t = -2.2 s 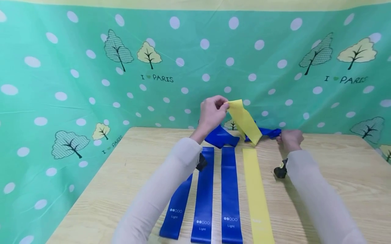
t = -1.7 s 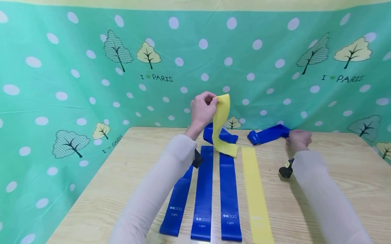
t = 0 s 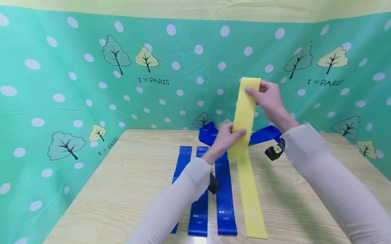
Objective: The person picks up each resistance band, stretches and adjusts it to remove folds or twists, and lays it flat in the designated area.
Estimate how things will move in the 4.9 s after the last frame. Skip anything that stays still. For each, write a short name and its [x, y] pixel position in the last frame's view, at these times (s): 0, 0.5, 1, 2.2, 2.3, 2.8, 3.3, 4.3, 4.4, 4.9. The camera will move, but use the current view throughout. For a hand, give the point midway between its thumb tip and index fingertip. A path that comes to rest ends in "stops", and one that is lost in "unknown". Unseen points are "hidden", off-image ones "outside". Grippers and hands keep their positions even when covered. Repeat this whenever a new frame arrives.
yellow resistance band: [244, 117] [255, 129] [261, 149] [268, 185] [267, 186] [266, 187] stops
left hand: [244, 129] [250, 156] [262, 182] [283, 233] [282, 235] [279, 234] [270, 234] [273, 237] [273, 237] [264, 225]
right hand: [245, 85] [258, 87] [260, 107] [261, 147] [260, 148] [256, 149] [252, 148] [254, 148] [255, 147] [254, 145]

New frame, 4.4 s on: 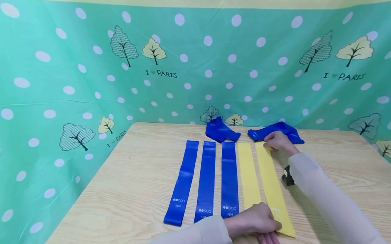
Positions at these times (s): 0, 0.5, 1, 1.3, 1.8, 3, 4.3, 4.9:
blue resistance band: [277, 128] [277, 128] [281, 128] [283, 128] [276, 131] [271, 138] [278, 161] [279, 166]
left hand: [280, 237] [271, 225] [264, 194] [253, 171] [248, 138] [259, 148] [278, 193] [277, 201]
right hand: [264, 144] [264, 141] [260, 135] [261, 130] [261, 128] [267, 139] [276, 134] [280, 133]

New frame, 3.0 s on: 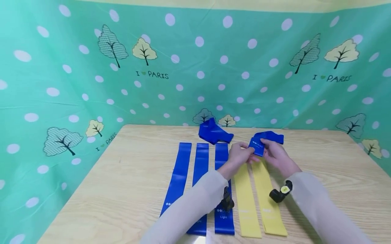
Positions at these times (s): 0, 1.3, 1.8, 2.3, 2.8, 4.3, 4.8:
blue resistance band: [264, 139] [271, 162] [272, 167] [273, 169] [276, 172] [286, 188] [286, 188]
left hand: [252, 149] [271, 194] [271, 202] [270, 205] [273, 212] unknown
right hand: [260, 140] [268, 135] [272, 134] [274, 137] [272, 130] [279, 150] [276, 146]

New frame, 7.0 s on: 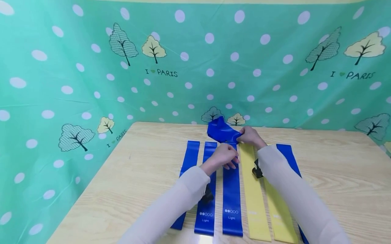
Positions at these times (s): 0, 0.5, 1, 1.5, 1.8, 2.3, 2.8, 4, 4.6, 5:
blue resistance band: [222, 131] [223, 127] [223, 121] [226, 121] [224, 123] [228, 133] [231, 131] [238, 122] [235, 112] [237, 110]
left hand: [236, 156] [217, 139] [216, 132] [212, 128] [208, 116] [223, 120] [234, 111] [235, 111] [230, 109] [230, 108]
right hand: [238, 139] [237, 126] [234, 113] [240, 111] [244, 121] [237, 128] [231, 120] [236, 103] [233, 80] [236, 71]

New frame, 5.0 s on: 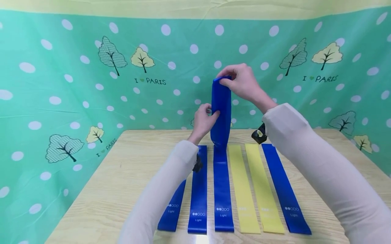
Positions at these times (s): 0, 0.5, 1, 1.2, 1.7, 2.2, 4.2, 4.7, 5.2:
blue resistance band: [222, 113] [227, 115] [228, 117] [234, 120] [249, 127] [260, 138] [299, 181] [300, 183] [301, 184]
left hand: [216, 111] [225, 115] [233, 125] [235, 132] [245, 157] [259, 179] unknown
right hand: [218, 77] [225, 75] [229, 77] [235, 75] [255, 77] [265, 87] [285, 140] [288, 144] [290, 145]

